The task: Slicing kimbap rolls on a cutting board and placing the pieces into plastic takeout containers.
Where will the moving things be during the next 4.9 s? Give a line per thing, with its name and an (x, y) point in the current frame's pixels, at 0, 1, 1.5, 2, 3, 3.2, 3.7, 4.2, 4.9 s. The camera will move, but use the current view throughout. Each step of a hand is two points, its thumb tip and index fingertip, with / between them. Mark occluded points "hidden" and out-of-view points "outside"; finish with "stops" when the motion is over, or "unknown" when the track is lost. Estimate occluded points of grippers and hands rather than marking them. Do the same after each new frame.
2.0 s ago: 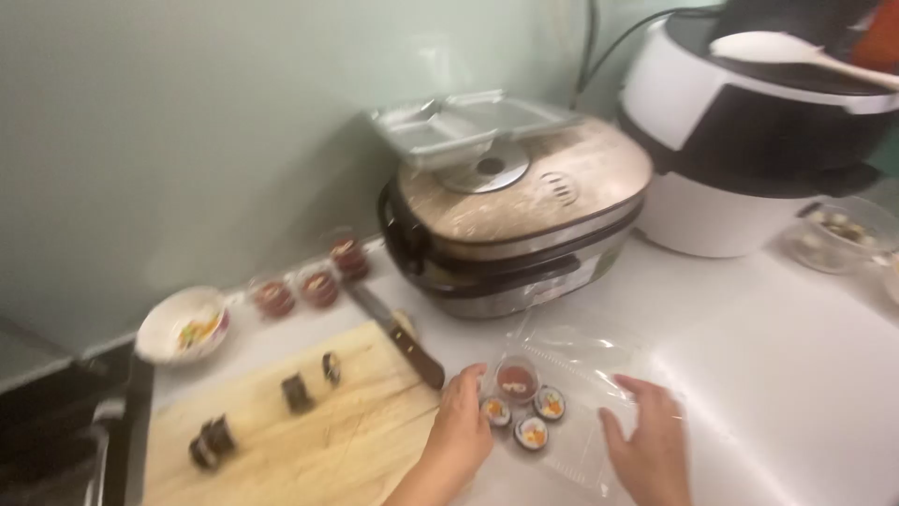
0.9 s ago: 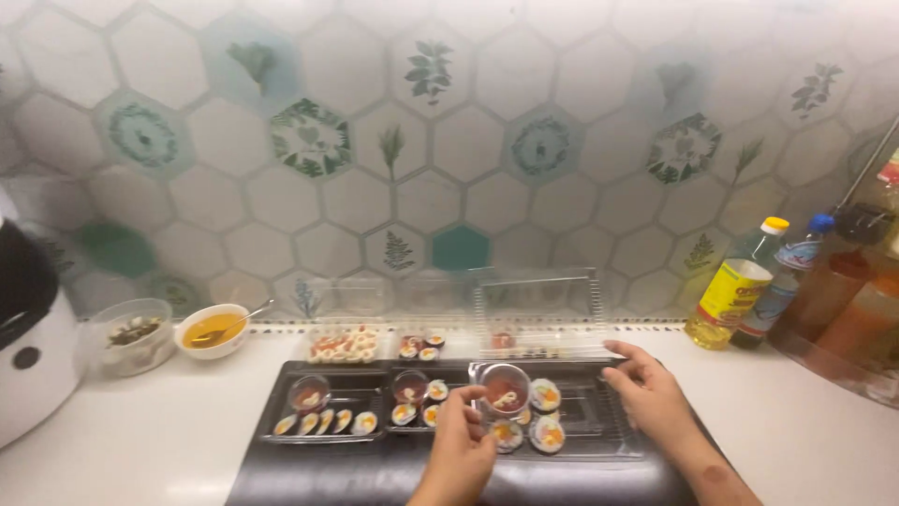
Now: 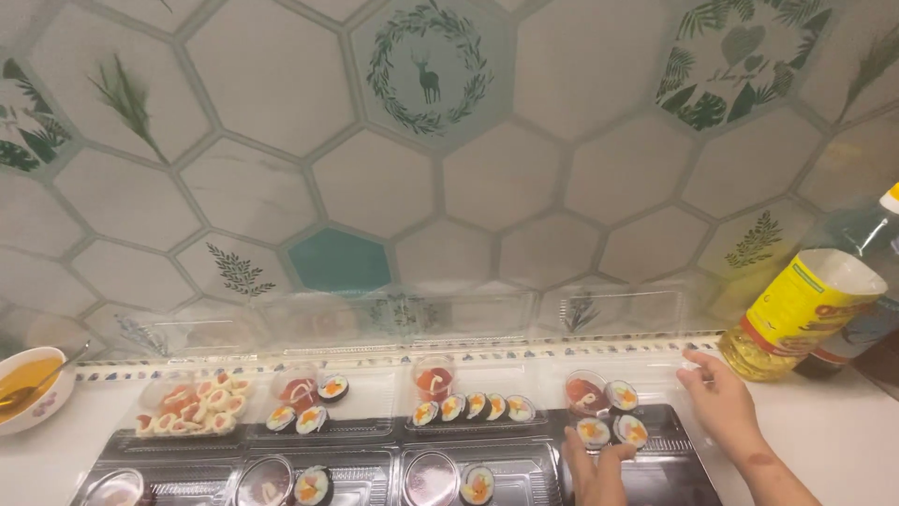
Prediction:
right hand: (682, 373)/(686, 354) (487, 392)/(492, 374) unknown

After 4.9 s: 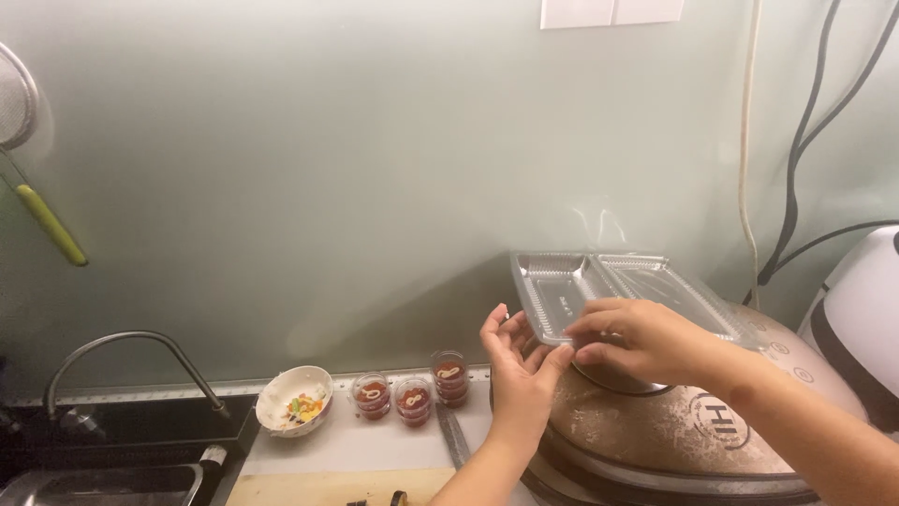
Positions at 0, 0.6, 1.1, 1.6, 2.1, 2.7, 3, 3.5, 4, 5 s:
clear hinged plastic takeout container: (615, 294) (618, 296) (630, 298) outside outside outside stops
small plastic cup of red sauce: (412, 396) (412, 396) (412, 396) (412, 396) (412, 396) (417, 402) (428, 505) outside outside outside
left hand: (564, 349)/(508, 306) (560, 343)/(510, 308) (555, 340)/(510, 315) (483, 467)/(474, 435) outside outside outside outside outside outside
right hand: (584, 350)/(565, 334) (581, 336)/(568, 335) (602, 293)/(565, 276) outside outside (438, 398)/(440, 412) (467, 503)/outside outside outside outside

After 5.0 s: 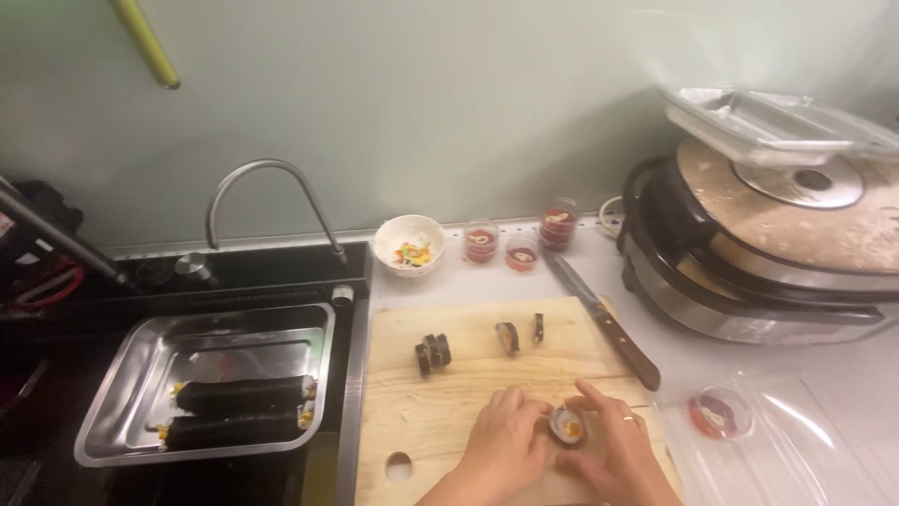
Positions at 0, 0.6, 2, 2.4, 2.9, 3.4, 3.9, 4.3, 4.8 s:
kimbap slice: (567, 424) (641, 431) outside stops
kimbap slice: (507, 337) (507, 337) (507, 337) (507, 336) (514, 348) (590, 437) (594, 443) (665, 459) outside
left hand: (536, 436)/(545, 411) (628, 455)/(616, 396) (611, 435)/(617, 408) (488, 404)/(493, 388) (502, 381)/(494, 349) (577, 455)/(586, 398) (589, 456)/(597, 403) (655, 472)/(676, 418) outside/(748, 452)
right hand: (567, 454)/(580, 377) (646, 458)/(665, 389) (683, 426)/(684, 407) (518, 354)/(479, 297) (527, 362)/(489, 313) (589, 460)/(594, 383) (604, 464)/(622, 411) (673, 484)/(707, 430) outside/(779, 492)

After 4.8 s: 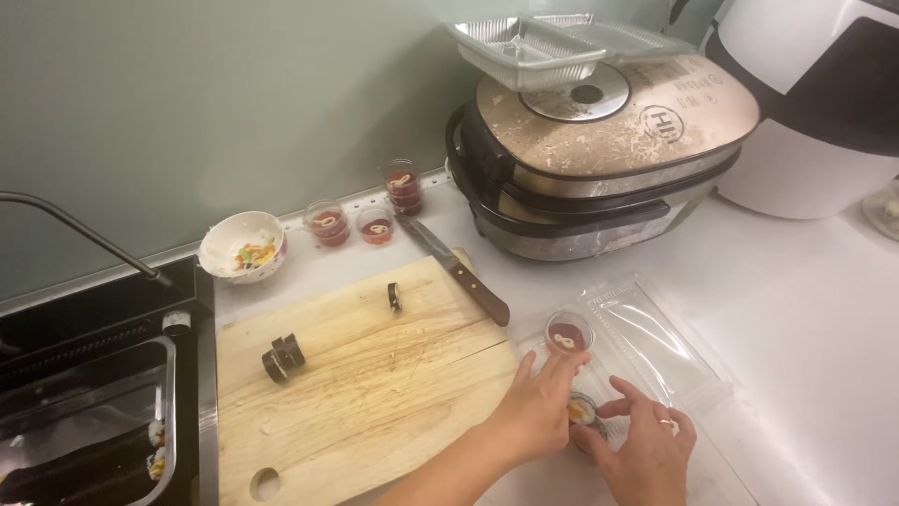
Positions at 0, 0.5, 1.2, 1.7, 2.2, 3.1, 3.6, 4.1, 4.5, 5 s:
kimbap slice: (294, 350) (294, 350) (294, 350) (292, 348) (324, 367) (366, 385) (564, 382) (552, 385) stops
left hand: (564, 415)/(582, 358) (557, 411)/(576, 358) (410, 365)/(427, 342) (254, 388)/(258, 376) (286, 400)/(289, 382) (359, 405)/(348, 360) (521, 370)/(529, 335) (529, 403)/(553, 356) (528, 401)/(547, 352) (482, 387)/(494, 345)
right hand: (575, 430)/(618, 381) (583, 432)/(612, 374) (476, 339)/(478, 312) (291, 373)/(259, 315) (336, 389)/(310, 326) (370, 406)/(344, 336) (559, 403)/(574, 326) (546, 408)/(572, 343) (551, 402)/(573, 348) (555, 382)/(581, 337)

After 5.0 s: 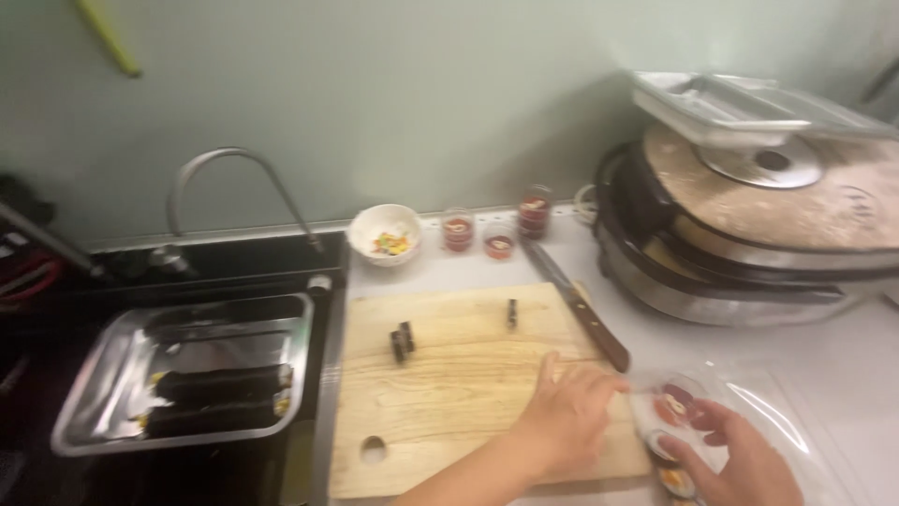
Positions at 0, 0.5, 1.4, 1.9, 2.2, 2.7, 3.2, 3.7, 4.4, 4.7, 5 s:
kimbap slice: (407, 337) (408, 339) (462, 346) (652, 421) (651, 417) (654, 416) hidden hidden (650, 416) stops
kimbap slice: (398, 346) (398, 346) (398, 346) (398, 346) (398, 346) (398, 346) (398, 346) (398, 346) (408, 340) (425, 350) (436, 354)
thin kimbap slice: (511, 312) (511, 312) (511, 312) (511, 312) (511, 312) (511, 312) (511, 312) (519, 324) (526, 332) stops
left hand: (598, 424)/(619, 386) (368, 341)/(367, 322) (431, 397)/(436, 371) (623, 422)/(642, 393) (641, 423)/(656, 389) (635, 433)/(656, 390) (538, 387)/(551, 370) (466, 375)/(477, 360) (379, 345)/(378, 322) (390, 364)/(385, 328) (417, 364)/(417, 326)
right hand: (663, 443)/(700, 405) (415, 350)/(391, 298) (464, 363)/(477, 312) (645, 438)/(699, 410) (653, 434)/(706, 414) (697, 442)/(710, 421) (587, 355)/(593, 329) (528, 330)/(524, 292) (412, 351)/(412, 311) (431, 366)/(425, 316) (440, 362)/(439, 320)

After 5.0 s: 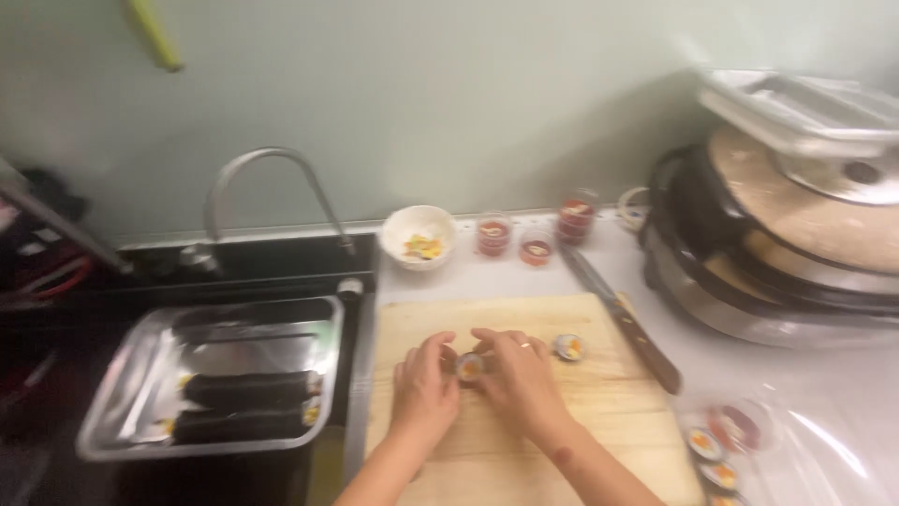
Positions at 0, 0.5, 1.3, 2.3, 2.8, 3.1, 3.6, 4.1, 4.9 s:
clear hinged plastic takeout container: (784, 453) (784, 453) (784, 453) (784, 453) (794, 487) (774, 447) outside hidden hidden
small plastic cup of red sauce: (736, 426) (736, 426) (736, 426) (736, 426) (707, 414) (684, 414) outside hidden hidden
kimbap slice: (726, 500) (726, 500) (726, 500) (726, 500) (687, 492) outside outside hidden hidden
kimbap slice: (718, 474) (718, 474) (718, 474) (718, 474) (678, 461) outside outside hidden hidden
kimbap slice: (704, 444) (704, 444) (704, 444) (704, 444) (664, 432) outside outside hidden hidden
kimbap slice: (471, 367) (492, 367) (670, 406) hidden hidden hidden hidden hidden hidden
left hand: (452, 378)/(452, 337) (479, 368)/(482, 338) (650, 394)/(661, 352) (705, 413)/(742, 371) (735, 428)/(738, 380) (663, 384)/(667, 364) outside unknown
right hand: (477, 377)/(476, 331) (532, 412)/(536, 369) (662, 427)/(705, 386) (787, 449)/(815, 448) outside outside outside unknown

